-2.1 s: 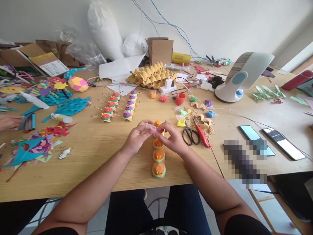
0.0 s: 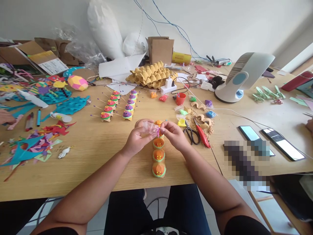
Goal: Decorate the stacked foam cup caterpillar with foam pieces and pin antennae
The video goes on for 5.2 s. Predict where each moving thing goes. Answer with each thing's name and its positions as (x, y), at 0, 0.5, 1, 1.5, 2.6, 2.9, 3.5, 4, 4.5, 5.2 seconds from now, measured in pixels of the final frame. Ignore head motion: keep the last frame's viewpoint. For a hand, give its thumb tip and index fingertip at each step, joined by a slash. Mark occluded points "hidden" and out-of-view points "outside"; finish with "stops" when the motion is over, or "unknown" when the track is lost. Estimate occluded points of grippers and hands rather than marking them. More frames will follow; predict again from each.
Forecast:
left hand: (156, 134)/(157, 130) (156, 135)/(157, 128) (156, 133)/(155, 133) (154, 131)/(155, 128) (154, 132)/(155, 128) (153, 131)/(155, 127) (155, 132)/(156, 128) (155, 131)/(158, 125) (148, 130)/(154, 125) (153, 131)/(155, 129)

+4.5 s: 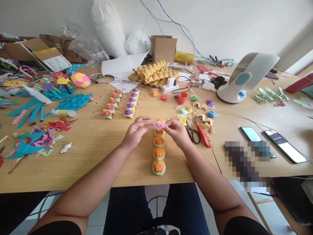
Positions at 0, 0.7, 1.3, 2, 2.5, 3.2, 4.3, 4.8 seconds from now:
small clear plastic bag: (156, 125) (156, 128) (157, 131) (158, 121) (159, 121) (170, 116) (159, 131) (165, 130)
small piece of pink clay: (159, 125) (158, 129) (156, 132) (149, 120) (151, 121) (149, 123) (155, 131) (160, 137)
left hand: (149, 128)/(155, 123) (154, 129)/(156, 127) (157, 134)/(160, 131) (147, 120)/(147, 118) (149, 122)/(149, 120) (148, 121)/(146, 117) (157, 130)/(156, 133) (162, 138)/(165, 137)
right hand: (161, 126)/(165, 128) (160, 130)/(161, 131) (158, 136)/(162, 135) (164, 124)/(162, 129) (164, 124)/(167, 127) (173, 117)/(175, 117) (158, 133)/(161, 130) (162, 127)/(170, 131)

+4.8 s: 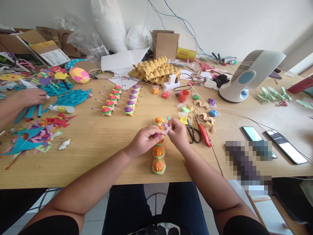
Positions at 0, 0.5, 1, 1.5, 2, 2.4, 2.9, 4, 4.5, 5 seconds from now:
small piece of pink clay: (160, 136) (152, 130) (147, 129) (145, 128) (152, 127) (151, 121) (156, 124) (158, 124) stops
left hand: (163, 136)/(166, 135) (158, 130)/(159, 126) (158, 128)/(158, 129) (156, 127)/(155, 128) (155, 125)/(154, 127) (151, 122)/(155, 116) (156, 128)/(157, 122) (156, 126)/(154, 121) (155, 126)/(155, 121) (157, 128)/(158, 125)
right hand: (163, 125)/(171, 129) (160, 128)/(171, 131) (157, 130)/(159, 125) (158, 129)/(162, 131) (158, 129)/(161, 130) (161, 126)/(162, 126) (159, 130)/(163, 130) (162, 126)/(165, 131) (160, 128)/(164, 130) (157, 132)/(160, 133)

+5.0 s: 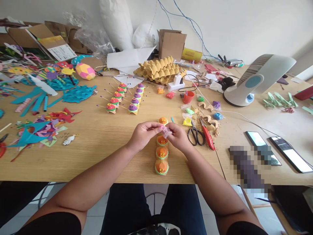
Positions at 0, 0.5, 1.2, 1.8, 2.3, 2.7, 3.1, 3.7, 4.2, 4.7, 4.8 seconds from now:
left hand: (162, 129)/(162, 125) (154, 120)/(159, 114) (159, 125)/(161, 123) (162, 129)/(162, 123) (163, 129)/(162, 123) (165, 130)/(161, 124) (163, 131)/(159, 127) (161, 127)/(161, 125) stops

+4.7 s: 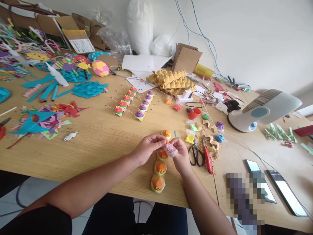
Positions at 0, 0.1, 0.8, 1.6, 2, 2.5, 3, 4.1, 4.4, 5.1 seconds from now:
small piece of pink clay: (164, 141) (165, 142) (166, 142) (164, 135) (160, 137) (160, 139) (158, 139) (163, 139) (162, 128) (163, 135)
left hand: (166, 142)/(166, 141) (166, 142)/(166, 142) (169, 146)/(170, 142) (167, 144)/(165, 135) (165, 144)/(162, 137) (161, 144)/(163, 136) (161, 144)/(161, 137) (164, 144)/(167, 139) (164, 145)/(163, 125) (163, 145)/(163, 134)
right hand: (166, 147)/(171, 147) (165, 148)/(170, 147) (168, 144)/(173, 143) (170, 145)/(172, 144) (170, 145)/(173, 140) (168, 149)/(165, 143) (167, 151)/(163, 148) (169, 147)/(169, 147) (170, 145)/(172, 145) (166, 148)/(166, 147)

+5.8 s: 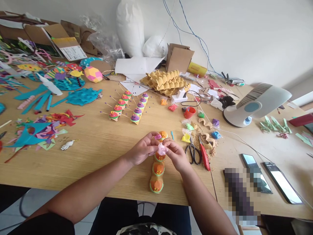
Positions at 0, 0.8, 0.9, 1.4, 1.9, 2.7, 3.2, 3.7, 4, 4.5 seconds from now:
small clear plastic bag: (162, 149) (171, 136) (171, 136) hidden hidden hidden hidden hidden hidden hidden
small piece of pink clay: (158, 136) (148, 129) (147, 129) (148, 129) (161, 141) (166, 139) hidden hidden hidden (167, 174)
left hand: (160, 147)/(159, 137) (152, 132)/(150, 128) (152, 132)/(149, 128) (152, 131)/(150, 128) (148, 129)/(164, 138) (146, 127)/(157, 125) (149, 130)/(155, 124) (151, 135)/(149, 126) (145, 140)/(147, 133) (142, 166)/(148, 156)
right hand: (165, 149)/(164, 148) (196, 133)/(196, 131) (184, 134)/(186, 129) (196, 133)/(194, 131) (163, 145)/(160, 137) (165, 142)/(164, 137) (170, 139)/(168, 138) (177, 136)/(175, 137) (177, 162)/(176, 163) (167, 170)/(166, 170)

